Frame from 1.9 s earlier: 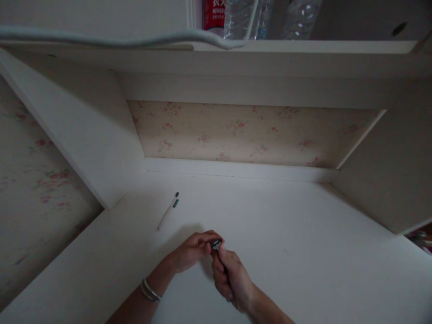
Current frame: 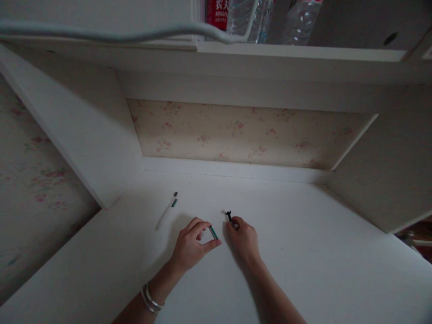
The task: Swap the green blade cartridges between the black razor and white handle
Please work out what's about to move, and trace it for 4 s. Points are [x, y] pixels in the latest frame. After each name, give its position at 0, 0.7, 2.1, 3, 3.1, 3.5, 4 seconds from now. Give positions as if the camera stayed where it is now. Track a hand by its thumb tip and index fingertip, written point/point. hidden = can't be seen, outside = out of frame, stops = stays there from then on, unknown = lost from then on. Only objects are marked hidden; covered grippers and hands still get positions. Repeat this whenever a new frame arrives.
green blade cartridge: [213, 232] [215, 235] [216, 236] [245, 223] [256, 225] [284, 223] [281, 221]
left hand: [219, 242]/[212, 227] [221, 245]/[214, 229] [209, 240]/[214, 230] [219, 241]/[215, 226] [220, 242]/[217, 228] [219, 241]/[217, 228] [217, 240]/[218, 230]
right hand: [230, 222]/[229, 220] [229, 221]/[229, 223] [215, 238]/[214, 235] [246, 227]/[243, 224] [256, 227]/[253, 225] [285, 225]/[280, 223] [280, 222]/[276, 222]

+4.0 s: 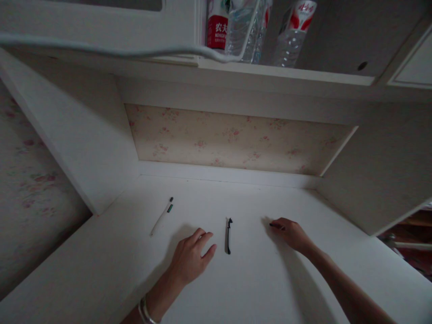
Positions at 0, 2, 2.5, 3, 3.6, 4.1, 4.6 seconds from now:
green blade cartridge: [275, 226] hidden [189, 217] [196, 222] [197, 223] [200, 222] [200, 219]
white toothbrush: [161, 216] [160, 213] [204, 223] [207, 246] [213, 242] stops
right hand: [275, 227]/[270, 227] [176, 218]/[180, 216] [203, 227]/[198, 231] [212, 251]/[207, 259] stops

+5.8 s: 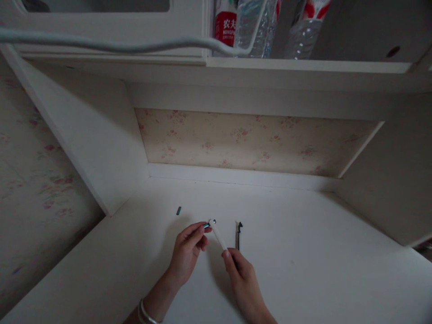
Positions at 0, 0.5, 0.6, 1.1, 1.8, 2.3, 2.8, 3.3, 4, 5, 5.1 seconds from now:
right hand: [225, 253]/[221, 262] [225, 253]/[221, 262] [225, 253]/[220, 262] [224, 254]/[219, 262] [224, 254]/[219, 260] [228, 252]/[222, 256] [226, 253]/[220, 257] [228, 251]/[223, 257] [228, 249]/[223, 254] [227, 249]/[223, 259] [226, 251]/[223, 261]

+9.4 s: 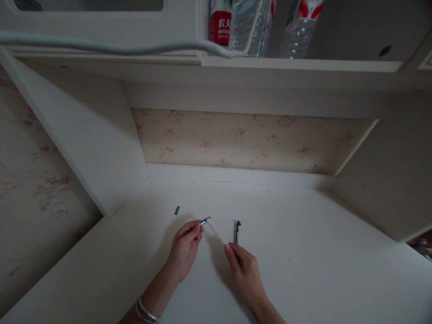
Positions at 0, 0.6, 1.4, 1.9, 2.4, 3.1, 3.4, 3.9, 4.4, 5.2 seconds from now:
green blade cartridge: [204, 221] [206, 220] [208, 222] [211, 225] [212, 226] [220, 240] [222, 243] [278, 226] [312, 238] [309, 237]
white toothbrush: [222, 240] [217, 243] [265, 233] [311, 241] [304, 243] [308, 247] stops
left hand: [200, 226]/[201, 223] [200, 226]/[201, 223] [203, 227]/[203, 224] [206, 229]/[206, 225] [207, 229]/[208, 226] [215, 239]/[218, 240] [219, 243]/[222, 245] [217, 236]/[220, 240] [218, 238]/[220, 246] [218, 237]/[219, 245]
right hand: [226, 247]/[224, 259] [222, 249]/[220, 262] [268, 241]/[264, 234] [320, 253]/[314, 246] [308, 248]/[306, 245] [227, 250]/[224, 235] [228, 246]/[224, 242] [282, 232]/[279, 228] [319, 243]/[313, 242] [316, 238]/[318, 245]

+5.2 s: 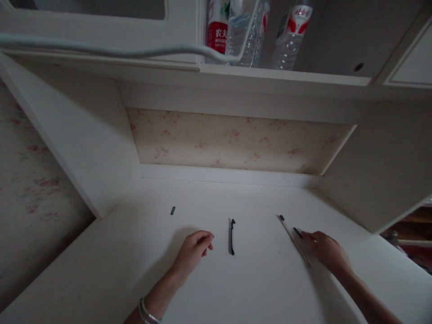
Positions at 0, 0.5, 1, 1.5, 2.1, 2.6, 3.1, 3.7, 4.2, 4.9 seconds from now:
black razor handle: [232, 237] [232, 237] [236, 229] [244, 226] [239, 235] [225, 246] [220, 251] [222, 252] [221, 250] [227, 248]
green blade cartridge: [173, 211] [173, 211] [173, 211] [173, 210] [188, 210] [206, 224] [210, 231] [213, 232] stops
left hand: [213, 235]/[215, 243] [213, 235]/[214, 240] [192, 221]/[196, 218] [172, 216]/[177, 207] [187, 213]/[190, 210] [202, 226]/[210, 222] [206, 233]/[214, 228] [208, 235]/[215, 229] [209, 238]/[215, 228] [209, 241]/[214, 229]
right hand: [304, 233]/[305, 239] [250, 235]/[248, 236] [229, 230]/[231, 221] [232, 226]/[232, 216] [226, 227]/[224, 230] [220, 235]/[214, 253] [218, 238]/[215, 255] [218, 240]/[215, 254] stops

